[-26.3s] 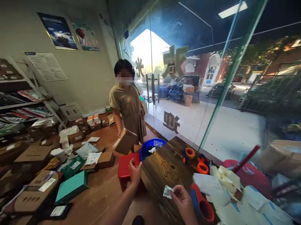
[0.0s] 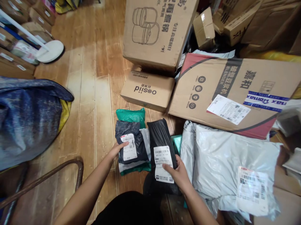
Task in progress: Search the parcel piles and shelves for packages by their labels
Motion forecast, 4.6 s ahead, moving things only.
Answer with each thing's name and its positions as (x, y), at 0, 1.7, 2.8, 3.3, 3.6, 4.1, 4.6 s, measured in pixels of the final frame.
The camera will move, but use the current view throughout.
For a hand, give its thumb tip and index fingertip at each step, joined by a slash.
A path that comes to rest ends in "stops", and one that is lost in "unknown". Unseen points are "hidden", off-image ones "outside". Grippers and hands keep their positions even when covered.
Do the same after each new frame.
bundle of white and green mailers: (134, 164) (128, 162) hidden hidden (149, 122) (162, 155) (162, 155)
small pale grey mailer: (146, 142) (146, 142) hidden hidden hidden (165, 159) (165, 159)
dark grey mailer with label: (130, 143) hidden hidden hidden (157, 136) (183, 147) (183, 147)
white padded mailer with barcode: hidden hidden (279, 148) outside outside (281, 203) (266, 195)
right hand: (163, 163)/(168, 157) (140, 157)/(140, 154) (258, 165)/(273, 151) outside outside outside/(265, 210) (269, 196)/outside

